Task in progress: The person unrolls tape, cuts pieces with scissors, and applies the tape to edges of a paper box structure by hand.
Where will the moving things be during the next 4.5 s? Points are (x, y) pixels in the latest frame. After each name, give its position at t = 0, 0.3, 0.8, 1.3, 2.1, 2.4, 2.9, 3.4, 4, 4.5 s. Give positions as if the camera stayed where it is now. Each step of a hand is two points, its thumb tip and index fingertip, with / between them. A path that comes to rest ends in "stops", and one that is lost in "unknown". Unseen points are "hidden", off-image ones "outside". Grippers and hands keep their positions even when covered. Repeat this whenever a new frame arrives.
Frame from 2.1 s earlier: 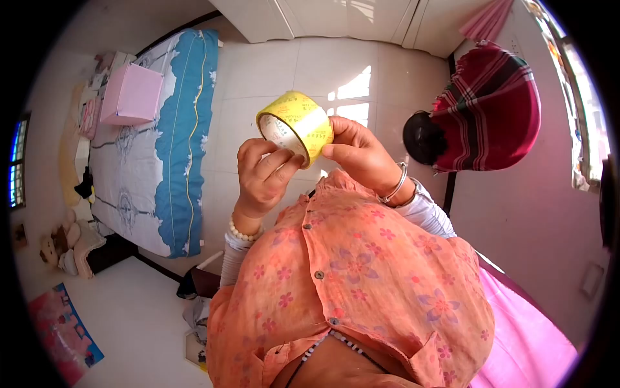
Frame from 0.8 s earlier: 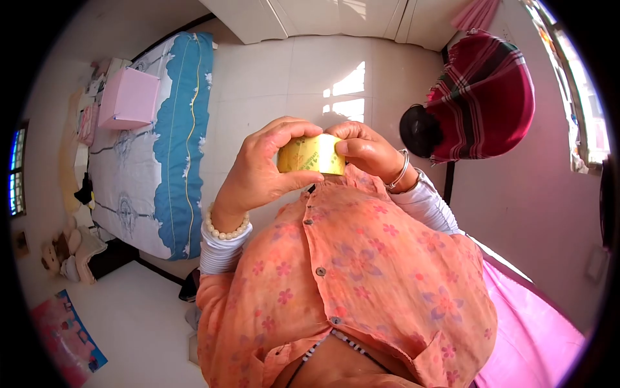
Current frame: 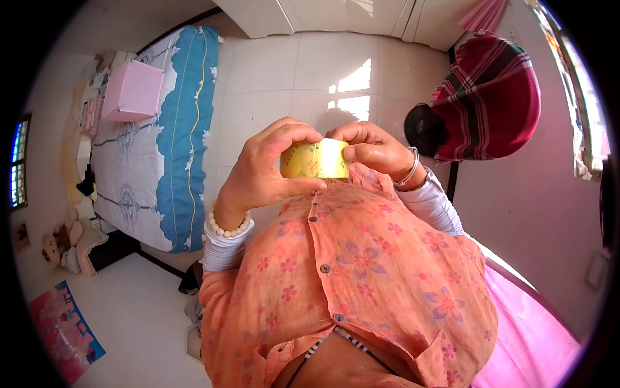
yellowish roll of clear tape: (315, 159) (330, 162) (349, 187) (346, 186) (343, 187) (339, 189) (342, 193) (342, 189) (326, 194) (284, 169)
left hand: (324, 187)/(317, 138) (325, 194)/(313, 141) (342, 203)/(347, 158) (343, 205)/(339, 162) (325, 168)/(323, 163) (322, 169)/(320, 164) (319, 178)/(317, 173) (324, 179)/(328, 170) (307, 193)/(311, 179) (280, 181)/(281, 146)
right hand: (345, 156)/(327, 158) (354, 160)/(333, 154) (364, 170)/(337, 169) (357, 174)/(336, 176) (349, 181)/(338, 181) (340, 184)/(331, 183) (345, 182)/(329, 188) (349, 176)/(329, 181) (332, 181)/(315, 187) (314, 163)/(302, 167)

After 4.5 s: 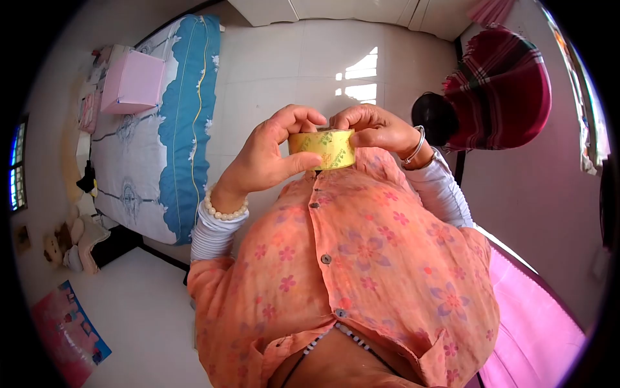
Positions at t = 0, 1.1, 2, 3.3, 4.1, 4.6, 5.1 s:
yellowish roll of clear tape: (323, 149) (443, 147) (442, 168) (184, 69) (151, 12) (128, 24) (114, 34)
left hand: (319, 161)/(321, 124) (447, 155)/(445, 122) (442, 185)/(434, 157) (169, 69)/(170, 71) (144, 16)/(144, 17) (122, 28)/(122, 29) (113, 37)/(111, 38)
right hand: (352, 144)/(340, 147) (449, 121)/(434, 133) (438, 142)/(430, 154) (184, 59)/(188, 69) (149, 15)/(151, 19) (126, 28)/(127, 30) (123, 50)/(125, 51)

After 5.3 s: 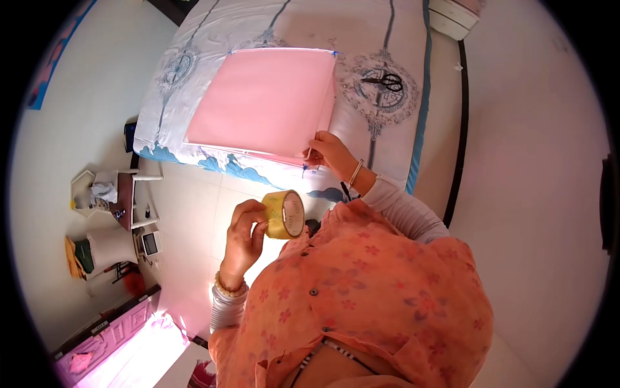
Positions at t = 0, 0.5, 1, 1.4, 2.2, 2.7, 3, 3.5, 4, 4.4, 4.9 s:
yellowish roll of clear tape: (283, 214) (279, 208) (250, 223) (241, 240) (232, 240) (230, 235) (223, 233) (241, 205) (279, 213) (220, 200) (188, 205)
pink cube-shaped box: (265, 107) (270, 110) (269, 110) (271, 119) (261, 119) (354, 93) (374, 121) (369, 109) (330, 111) (280, 127) (246, 144)
left hand: (265, 221)/(264, 218) (258, 217)/(256, 215) (230, 238)/(230, 235) (224, 256)/(223, 254) (218, 254)/(215, 253) (214, 244)/(213, 242) (207, 239)/(207, 240) (222, 208)/(222, 208) (256, 220)/(257, 222) (211, 208)/(209, 196) (180, 210)/(180, 201)
right hand: (309, 141)/(307, 145) (315, 152)/(315, 157) (334, 53)/(339, 54) (326, 57)/(325, 54) (289, 51)/(294, 51) (300, 82)/(295, 79) (310, 133)/(311, 128) (450, 124)/(457, 124) (381, 141)/(381, 118) (312, 173)/(297, 155) (298, 153)/(286, 142)

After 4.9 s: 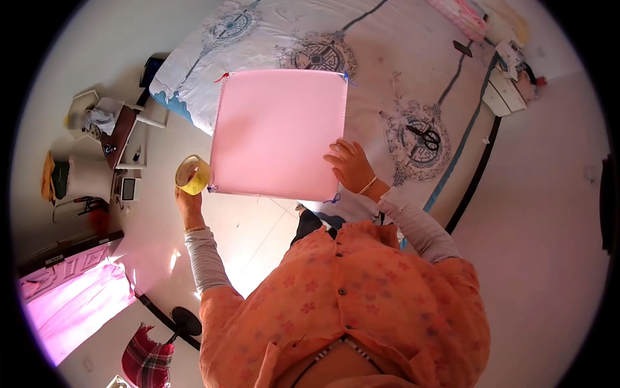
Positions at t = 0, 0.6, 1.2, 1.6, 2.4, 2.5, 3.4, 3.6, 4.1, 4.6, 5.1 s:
yellowish roll of clear tape: (193, 175) (216, 135) (271, 142) (288, 158) (330, 178) (332, 188) (329, 242) (340, 244) (360, 236) (358, 238) (363, 261)
pink cube-shaped box: (279, 135) (284, 129) (323, 133) stops
left hand: (183, 177)/(186, 167) (199, 134)/(206, 126) (251, 139)/(258, 137) (270, 147)/(269, 145) (310, 174)/(306, 169) (312, 187)/(307, 183) (305, 250)/(304, 249) (313, 255)/(312, 254) (329, 235)/(336, 221) (337, 234)/(338, 232) (320, 263)/(320, 262)
right hand: (336, 170)/(329, 155) (340, 124)/(342, 114) (382, 130)/(381, 120) (330, 165)/(330, 148) (328, 204)/(338, 200) (331, 215)/(340, 211) (328, 257)/(337, 248) (341, 244)/(352, 237) (361, 247)/(372, 240) (356, 255)/(368, 246) (369, 270)/(369, 253)

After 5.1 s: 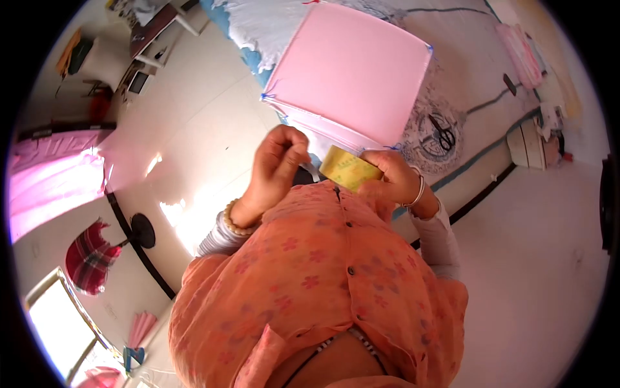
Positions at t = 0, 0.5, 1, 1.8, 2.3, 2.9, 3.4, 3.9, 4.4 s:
yellowish roll of clear tape: (350, 169) (393, 189) (427, 210) (435, 213) (447, 193) (426, 173) (423, 156) (422, 157) (407, 158)
left hand: (303, 145)/(303, 145) (309, 132)/(312, 134) (308, 118)/(314, 119) (242, 96)/(248, 96) (242, 89)/(242, 93) (235, 80)/(236, 84) (240, 84)/(242, 87) (254, 90)/(254, 92) (269, 97)/(272, 96)
right hand: (352, 186)/(358, 172) (387, 210)/(397, 196) (418, 231)/(421, 211) (432, 240)/(440, 222) (444, 197)/(449, 191) (436, 174)/(440, 172) (436, 157)/(442, 161) (437, 157)/(443, 162) (418, 157)/(423, 160)

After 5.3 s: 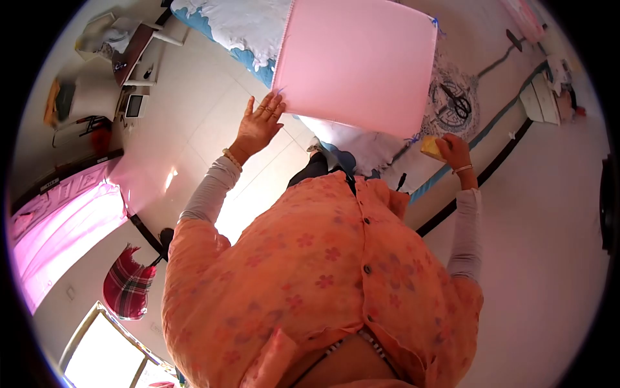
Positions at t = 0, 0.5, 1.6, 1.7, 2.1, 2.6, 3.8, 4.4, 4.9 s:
yellowish roll of clear tape: (432, 147) (434, 147) (434, 145) (434, 145) (437, 148) (430, 146) (427, 143) (416, 135) (416, 143)
left hand: (278, 123)/(282, 104) (322, 117)/(339, 106) (385, 132)/(402, 123) (392, 133)/(408, 125) (415, 143)/(429, 132) (410, 141)/(425, 133) (418, 136)/(429, 117) (411, 137)/(426, 121) (399, 163)/(390, 157)
right hand: (437, 140)/(443, 143) (439, 142)/(443, 143) (436, 141)/(440, 144) (437, 142)/(440, 145) (440, 143)/(442, 144) (434, 143)/(435, 143) (431, 146)/(425, 140) (417, 138)/(416, 136) (411, 137)/(409, 133)

